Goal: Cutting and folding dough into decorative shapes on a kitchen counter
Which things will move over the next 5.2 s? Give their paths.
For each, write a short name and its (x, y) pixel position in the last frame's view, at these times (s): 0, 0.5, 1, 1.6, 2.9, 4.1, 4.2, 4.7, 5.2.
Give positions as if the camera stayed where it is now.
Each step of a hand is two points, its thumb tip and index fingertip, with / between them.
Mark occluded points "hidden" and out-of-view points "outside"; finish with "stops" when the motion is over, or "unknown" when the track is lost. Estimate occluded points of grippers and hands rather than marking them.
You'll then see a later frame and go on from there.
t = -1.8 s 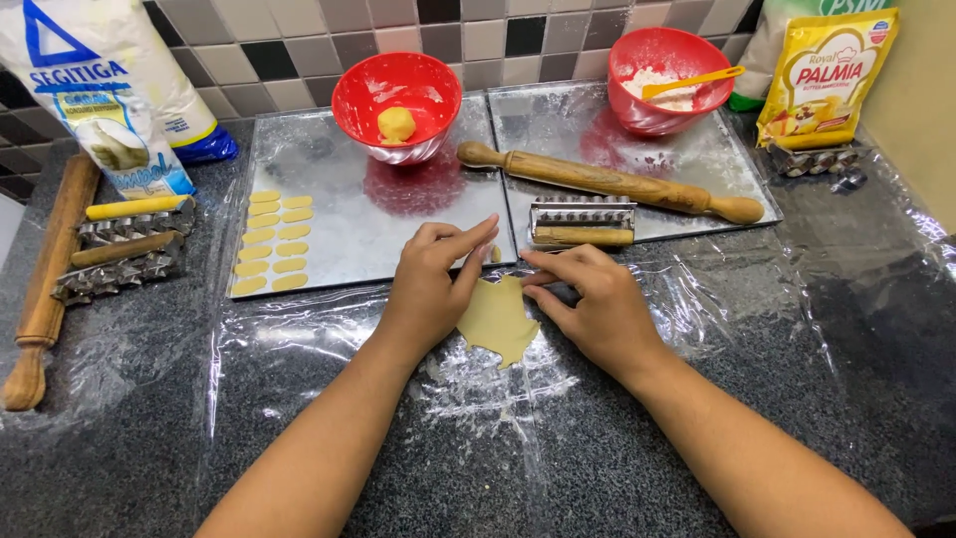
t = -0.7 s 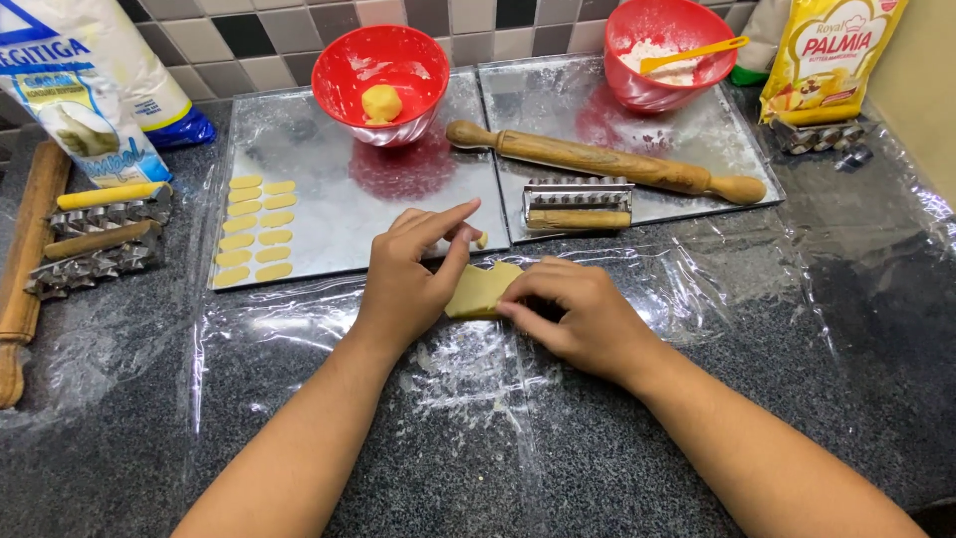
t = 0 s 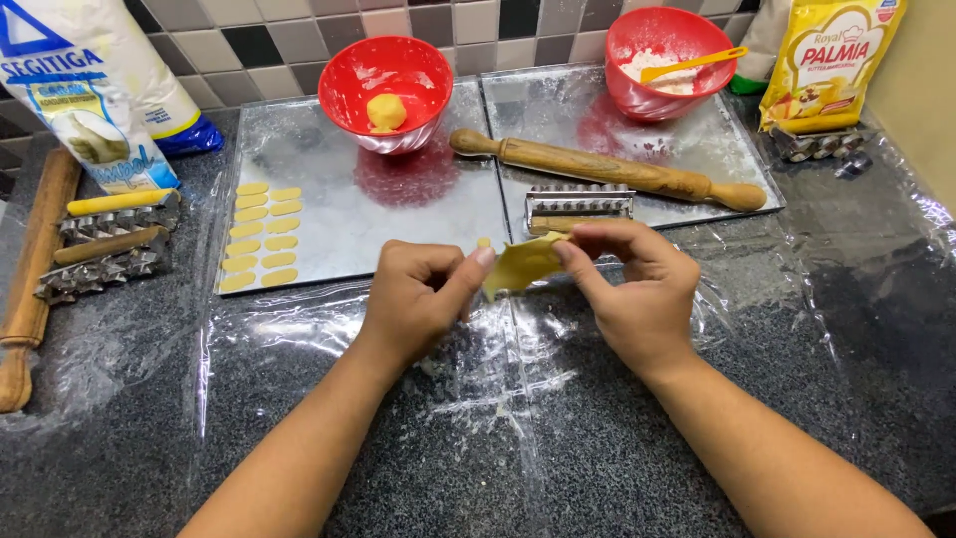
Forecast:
flat yellow dough sheet: (521, 265) (501, 306) (418, 210) (430, 204) (465, 258) (509, 296) (516, 303) stops
metal dough cutter with wooden handle: (580, 209) (580, 209) (580, 209) (580, 209) (580, 209) (580, 209) (569, 211) (585, 214) (580, 275)
left hand: (497, 248)/(470, 316) (504, 277)/(518, 303) (422, 218)/(422, 208) (454, 232)/(434, 196) (484, 256)/(488, 259) (498, 268)/(510, 237) (509, 286)/(530, 259) (518, 293)/(520, 288) (527, 302)/(532, 267)
right hand: (558, 246)/(578, 230) (500, 320)/(505, 285) (549, 316)/(552, 299) (552, 276)/(550, 260) (748, 0)/outside (565, 231)/(566, 217) (571, 233)/(572, 204) (578, 226)/(578, 202) (566, 285)/(566, 260)

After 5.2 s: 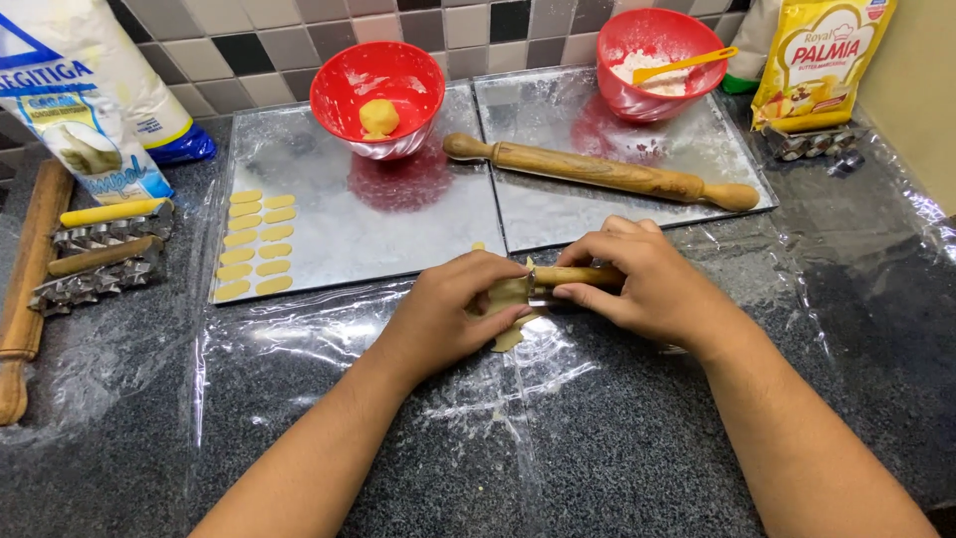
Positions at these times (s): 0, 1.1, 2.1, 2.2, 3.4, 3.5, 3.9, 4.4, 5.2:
metal dough cutter with wooden handle: (575, 281) (567, 286) (563, 284) (564, 283) (580, 286) (575, 256) (557, 214) (570, 212) (570, 212)
left hand: (523, 308)/(527, 273) (515, 299)/(530, 275) (500, 287)/(515, 273) (502, 289)/(515, 272) (501, 289)/(514, 276) (500, 290)/(515, 275) (501, 286)/(514, 271) (500, 285)/(513, 269) (517, 281)/(517, 275)
right hand: (562, 291)/(561, 265) (542, 288)/(559, 288) (545, 283)/(554, 281) (545, 282)/(551, 285) (553, 288)/(552, 276) (567, 254)/(567, 238) (548, 229)/(543, 225) (539, 273)/(529, 226) (526, 307)/(533, 301)

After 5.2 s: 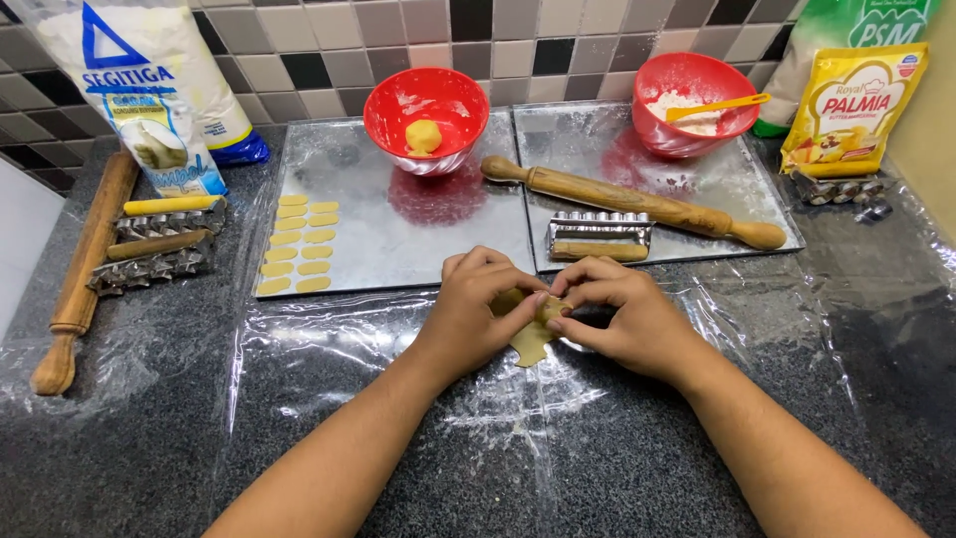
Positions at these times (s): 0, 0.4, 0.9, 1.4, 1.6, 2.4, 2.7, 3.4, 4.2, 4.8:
small oval dough cutout: hidden hidden (562, 313) (567, 288) (557, 285) (558, 290) (556, 294) (558, 293) (564, 289) (570, 284)
left hand: (543, 298)/(544, 293) (534, 298)/(539, 261) (553, 329)/(554, 325) (563, 343)/(562, 312) (562, 321)/(555, 307) (550, 310)/(547, 302) (546, 303)/(550, 300) (549, 307)/(548, 304) (541, 292)/(544, 295) (543, 321)/(538, 325)
right hand: (550, 324)/(557, 319) (560, 329)/(558, 318) (567, 318)/(564, 295) (574, 287)/(576, 272) (565, 288)/(573, 272) (563, 293)/(571, 274) (557, 300)/(566, 279) (555, 293)/(566, 270) (563, 287)/(570, 267) (569, 283)/(572, 263)

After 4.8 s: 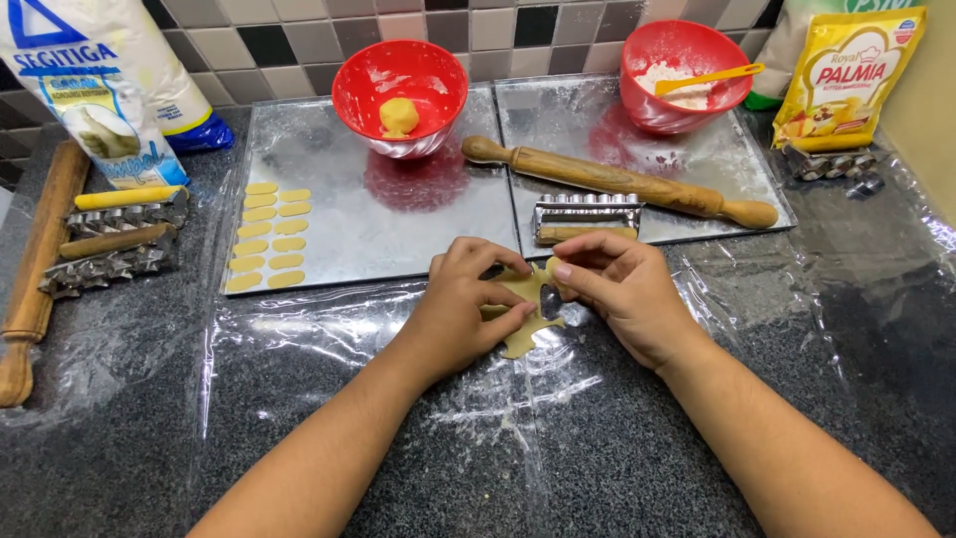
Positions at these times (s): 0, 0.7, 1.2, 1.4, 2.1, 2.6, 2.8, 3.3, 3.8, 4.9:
small oval dough cutout: (556, 271) (463, 236) (356, 196) (342, 191) (297, 181) (294, 182) stops
left hand: (529, 310)/(523, 314) (497, 274)/(497, 253) (353, 186)/(336, 158) (331, 186)/(307, 155) (278, 175)/(248, 151) (278, 171)/(245, 151) (252, 138)/(231, 140) (483, 255)/(487, 237) (499, 265)/(499, 253) (514, 274)/(516, 239)
right hand: (554, 270)/(558, 249) (538, 279)/(539, 238) (543, 282)/(538, 252) (539, 278)/(539, 247) (540, 276)/(540, 249) (538, 276)/(540, 252) (542, 278)/(538, 262) (542, 271)/(541, 258) (525, 311)/(524, 300) (549, 279)/(546, 281)

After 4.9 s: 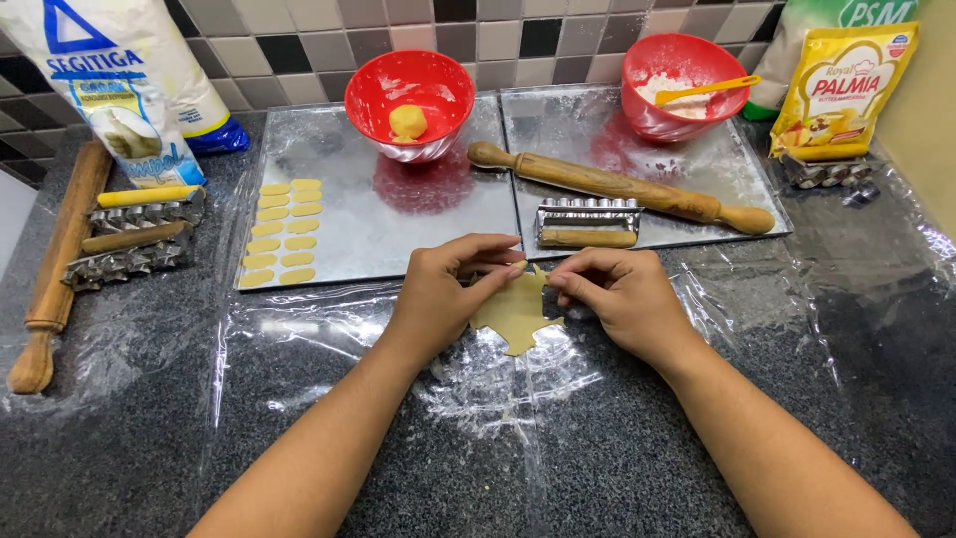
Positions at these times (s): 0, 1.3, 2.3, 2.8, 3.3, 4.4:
left hand: (517, 272)/(519, 238) (518, 291)/(518, 261) unknown
right hand: (551, 278)/(548, 279) (548, 288)/(540, 277) (427, 264)/(421, 259) (590, 254)/(589, 251) (495, 286)/(497, 282) (560, 264)/(554, 251)

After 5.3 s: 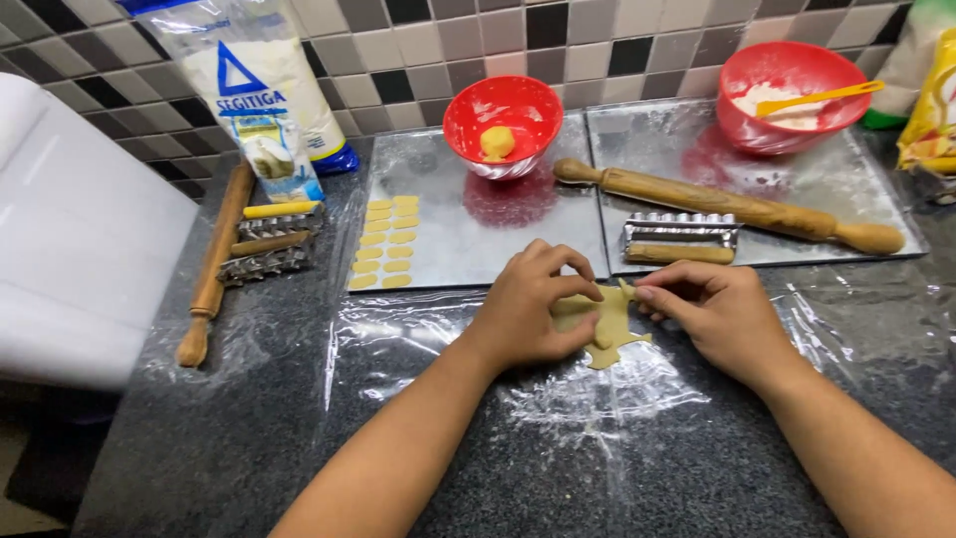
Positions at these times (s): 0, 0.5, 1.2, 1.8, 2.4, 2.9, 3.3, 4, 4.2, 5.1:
flat yellow dough sheet: (600, 320) (600, 320) (600, 320) (600, 320) (600, 320) (600, 320) (600, 320) (590, 323) (607, 316) (604, 352)
tiny lump of dough scraps: (602, 338) (606, 321) (612, 297) (615, 289) (617, 281) (587, 271) hidden hidden hidden hidden
left hand: (599, 320)/(599, 302) (604, 336)/(606, 328) (620, 312)/(622, 289) (614, 309)/(614, 269) (609, 289)/(605, 263) (578, 270)/(586, 257) (587, 273)/(595, 262) (582, 274)/(590, 264) (604, 294)/(601, 297) (620, 349)/(626, 294)
right hand: (640, 296)/(635, 287) (636, 292)/(632, 281) (621, 299)/(618, 291) (615, 305)/(606, 292) (625, 298)/(625, 270) (633, 293)/(624, 276) (631, 293)/(623, 273) (615, 312)/(611, 273) (634, 306)/(638, 264) (632, 333)/(627, 328)

